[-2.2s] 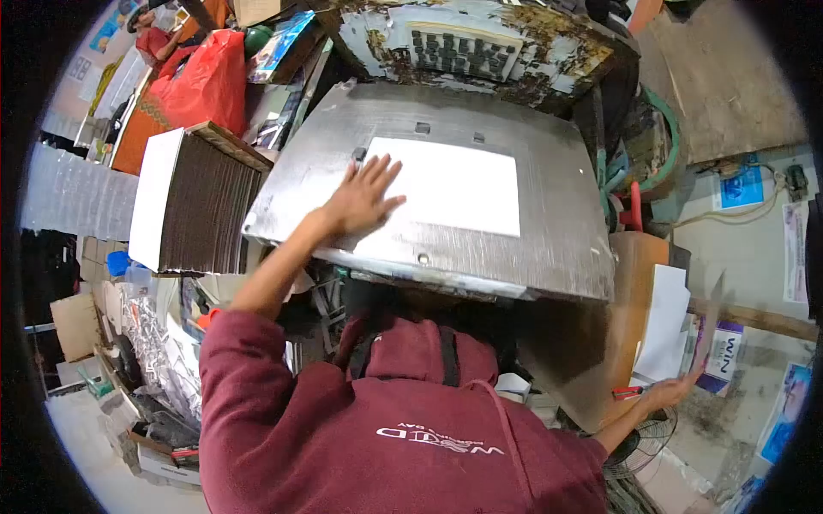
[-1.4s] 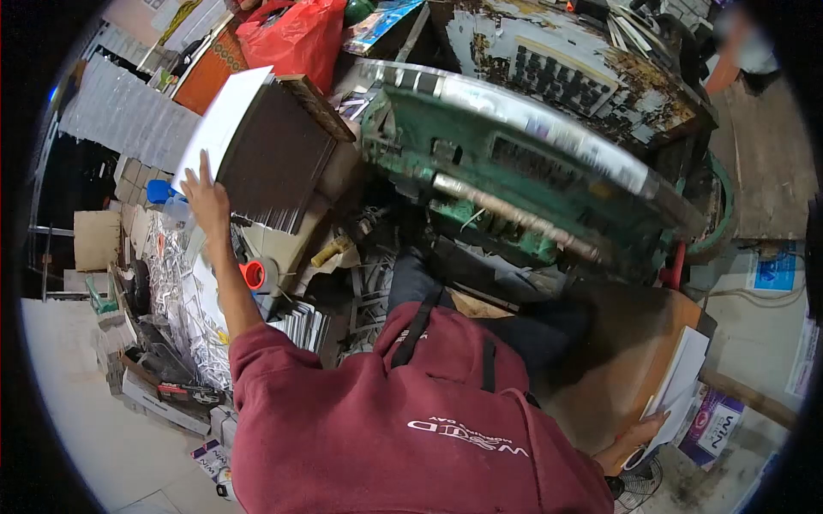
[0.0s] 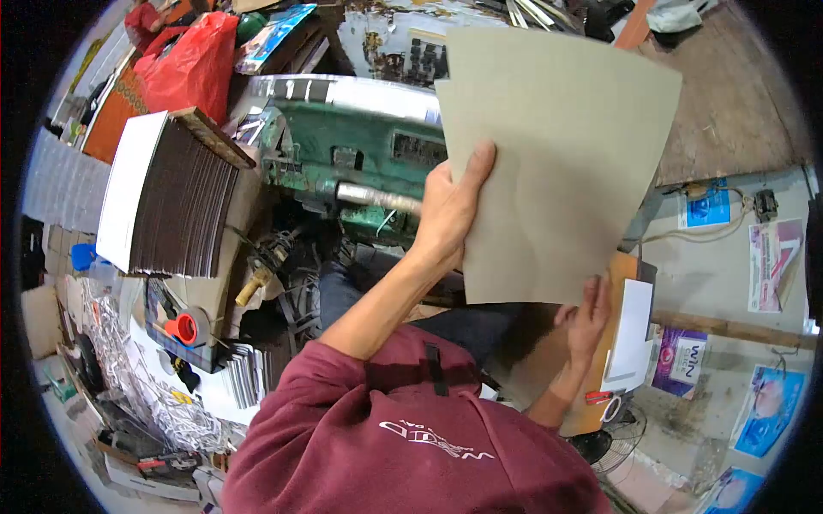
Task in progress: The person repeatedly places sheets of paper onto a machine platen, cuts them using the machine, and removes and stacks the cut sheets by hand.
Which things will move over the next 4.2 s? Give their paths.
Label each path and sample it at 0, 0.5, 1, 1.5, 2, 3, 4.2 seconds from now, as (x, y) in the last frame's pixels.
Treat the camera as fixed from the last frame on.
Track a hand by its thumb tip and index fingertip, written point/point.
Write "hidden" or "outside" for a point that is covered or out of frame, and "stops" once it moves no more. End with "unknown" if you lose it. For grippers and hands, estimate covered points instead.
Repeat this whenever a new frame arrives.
white paperboard sheet: (553, 161) (450, 213) (437, 140) hidden hidden (492, 203) (128, 182)
left hand: (489, 141)/(500, 155) (290, 201)/(269, 184) (290, 225)/(269, 203) (383, 195)/(370, 168) (454, 229)/(454, 203) (397, 196)/(394, 162) (125, 253)/(112, 218)
right hand: (590, 277)/(587, 268) (542, 262)/(533, 249) (511, 169)/(519, 143) (624, 349)/(638, 349) (616, 368)/(619, 368) (608, 371)/(619, 363) (631, 368)/(638, 360)

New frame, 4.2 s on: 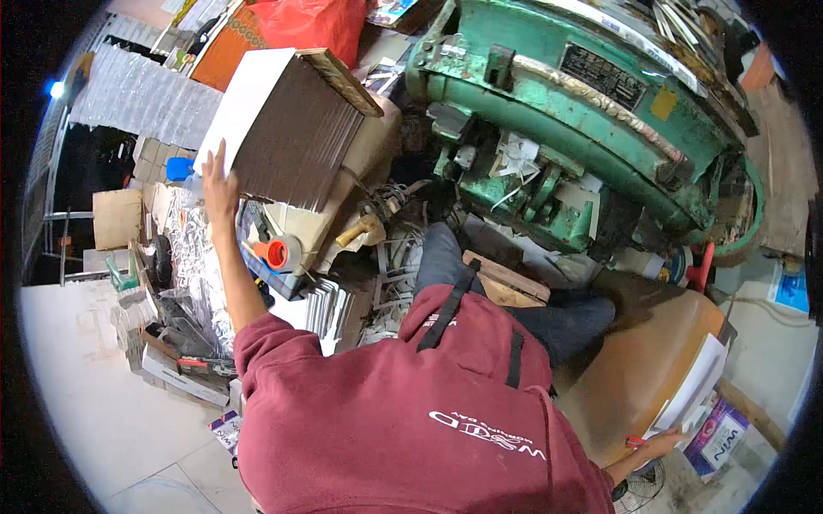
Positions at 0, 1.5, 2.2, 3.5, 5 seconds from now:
white paperboard sheets: hidden (565, 222) (651, 247) (594, 189) (696, 396)
left hand: (229, 174)/(220, 140) (294, 66)/(283, 41) (604, 222)/(659, 174) (573, 119)/(604, 115) (301, 87)/(283, 72)
right hand: (678, 428)/(687, 422) (635, 270)/(627, 264) (719, 376)/(726, 375) (733, 312)/(732, 298) (658, 418)/(672, 420)

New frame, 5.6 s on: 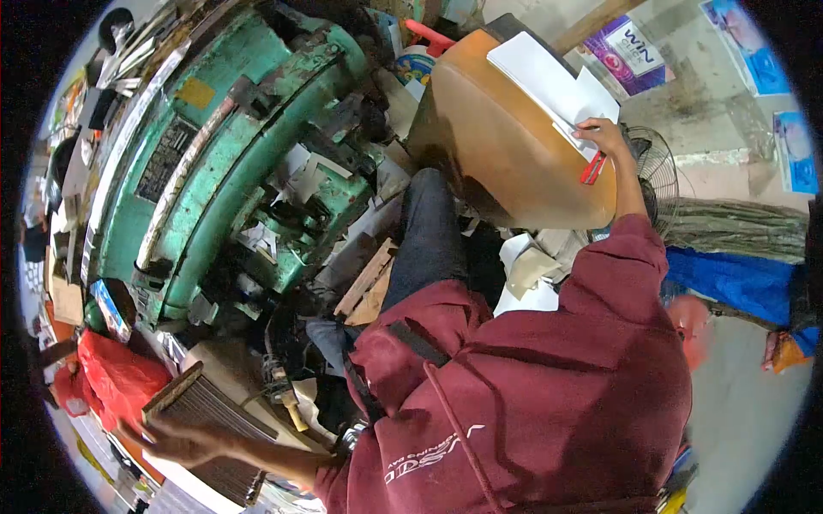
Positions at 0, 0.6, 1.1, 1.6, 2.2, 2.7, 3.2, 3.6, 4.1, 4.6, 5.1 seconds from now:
white paperboard sheet: hidden hidden (246, 318) (162, 511) (174, 493) (175, 489) (175, 489) (175, 489) hidden hidden hidden
white paperboard sheet: (556, 85) (565, 75) (279, 160) (197, 221) hidden hidden hidden (250, 326) (160, 512) (176, 489) (178, 488)
white paperboard sheet: hidden hidden hidden hidden (547, 80) (552, 82) (566, 68) (280, 183) (202, 251) hidden hidden
left hand: (149, 419)/(126, 432) (221, 509)/(133, 476) (289, 358)/(240, 339) outside (223, 503)/(202, 502) (209, 493)/(209, 512) (131, 316)/(102, 311) (295, 357)/(252, 329) outside (222, 504)/(206, 507) (211, 491)/(215, 504)
right hand: (575, 136)/(579, 128) (616, 111)/(614, 105) (406, 119)/(391, 110) (228, 159)/(221, 134) (552, 118)/(575, 106) (576, 132)/(581, 125) (619, 103)/(615, 97) (422, 104)/(413, 98) (257, 185)/(240, 135) (543, 119)/(569, 111) (574, 133)/(578, 130)

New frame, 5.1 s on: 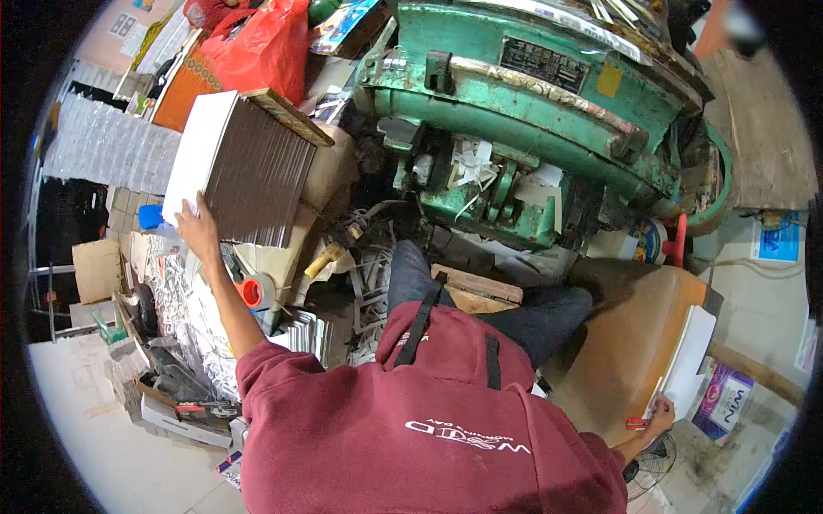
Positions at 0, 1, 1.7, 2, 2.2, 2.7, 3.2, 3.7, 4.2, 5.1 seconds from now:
white paperboard sheet: hidden (512, 199) (155, 188) (189, 165) (189, 156) (197, 159) (197, 159) (197, 159) hidden hidden
white paperboard sheet: (688, 360) (658, 215) (520, 121) hidden hidden hidden hidden (492, 228) (189, 158) (197, 158)
white paperboard sheet: hidden hidden (682, 366) (682, 366) (682, 366) (687, 362) (700, 358) (611, 229) (515, 140) hidden
white paperboard sheet: hidden hidden hidden hidden hidden hidden hidden hidden (679, 374) (689, 358)
left hand: (200, 195)/(181, 202) (474, 245)/(465, 181) (151, 235)/(135, 201) (188, 226)/(175, 201) (188, 207)/(176, 185) (202, 197)/(185, 195) (238, 153)/(204, 152) (459, 271)/(462, 215) (158, 249)/(143, 194) (210, 187)/(177, 184)
right hand: (659, 396)/(662, 397) (709, 307)/(707, 294) (645, 202)/(676, 181) (674, 311)/(687, 312) (662, 371)/(675, 384) (659, 400)/(662, 400) (683, 404)/(684, 402) (680, 299)/(676, 293) (612, 186)/(637, 159) (661, 394)/(665, 396)

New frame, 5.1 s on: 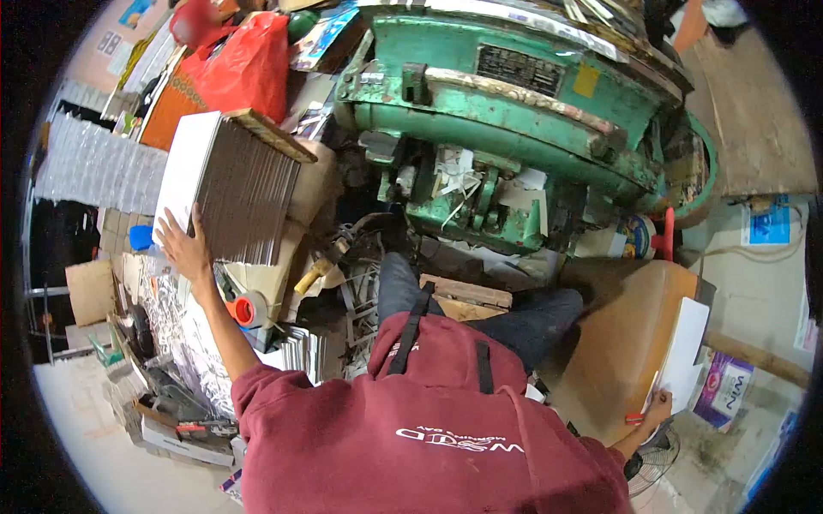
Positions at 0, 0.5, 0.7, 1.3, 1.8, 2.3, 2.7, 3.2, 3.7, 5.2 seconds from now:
white paperboard sheet: hidden hidden hidden (463, 283) (129, 198) (179, 175) (184, 185) (184, 185) (184, 185) hidden
white paperboard sheet: (684, 350) (686, 353) (699, 355) (509, 205) (495, 129) hidden hidden hidden (495, 187) (178, 189)
white sheet with torn corner: hidden hidden hidden hidden hidden hidden (684, 350) (683, 349) (711, 350) (576, 146)
left hand: (197, 209)/(165, 207) (304, 137)/(285, 105) (398, 97)/(384, 53) (395, 311)/(422, 275) (146, 268)/(127, 231) (181, 230)/(168, 212) (200, 216)/(162, 216) (334, 175)/(301, 136) (458, 194)/(453, 148) (184, 229)/(166, 214)
right hand: (659, 388)/(663, 390) (664, 393)/(663, 392) (695, 399)/(699, 395) (588, 255)/(583, 247) (637, 216)/(668, 195) (649, 388)/(665, 390) (659, 393)/(661, 394) (658, 392)/(664, 391) (696, 404)/(700, 398) (673, 280)/(668, 266)

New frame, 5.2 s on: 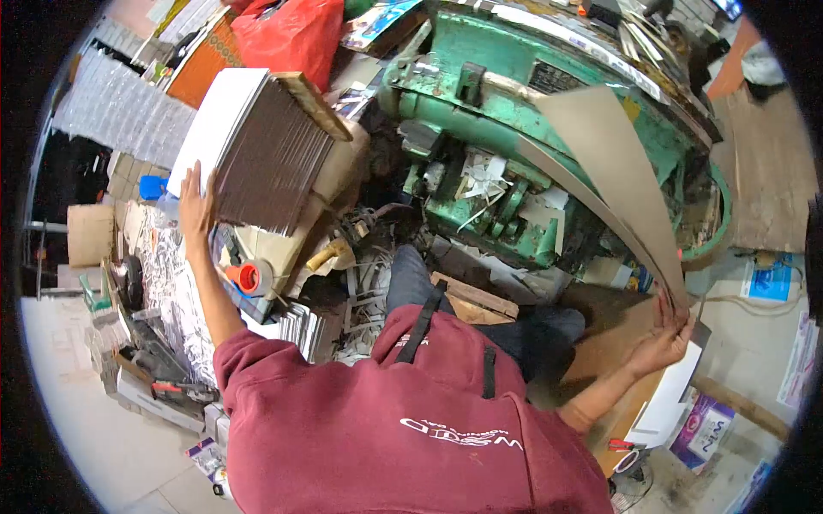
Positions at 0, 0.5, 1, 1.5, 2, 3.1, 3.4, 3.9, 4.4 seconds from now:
white sheet with torn corner: (615, 173) (536, 87) (243, 99) (258, 103) (401, 95) (478, 139) (430, 129) (297, 147) (336, 141)
white paperboard sheet: (585, 199) (604, 235) (574, 204) (548, 191) (645, 146) (689, 284) (678, 208) (560, 230) (545, 133)
left hand: (207, 181)/(191, 163) (609, 250)/(586, 150) (253, 162)/(220, 153) (268, 175)/(240, 163) (377, 177)/(354, 134) (432, 170)/(435, 155) (380, 166)/(395, 156) (263, 191)/(263, 182) (305, 183)/(311, 177)
right hand: (683, 311)/(679, 298) (652, 259)/(642, 253) (654, 285)/(650, 282) (596, 259)/(595, 252) (711, 239)/(716, 231) (749, 378)/(753, 363) (730, 351)/(735, 335) (620, 300)/(619, 293) (616, 166)/(624, 155)

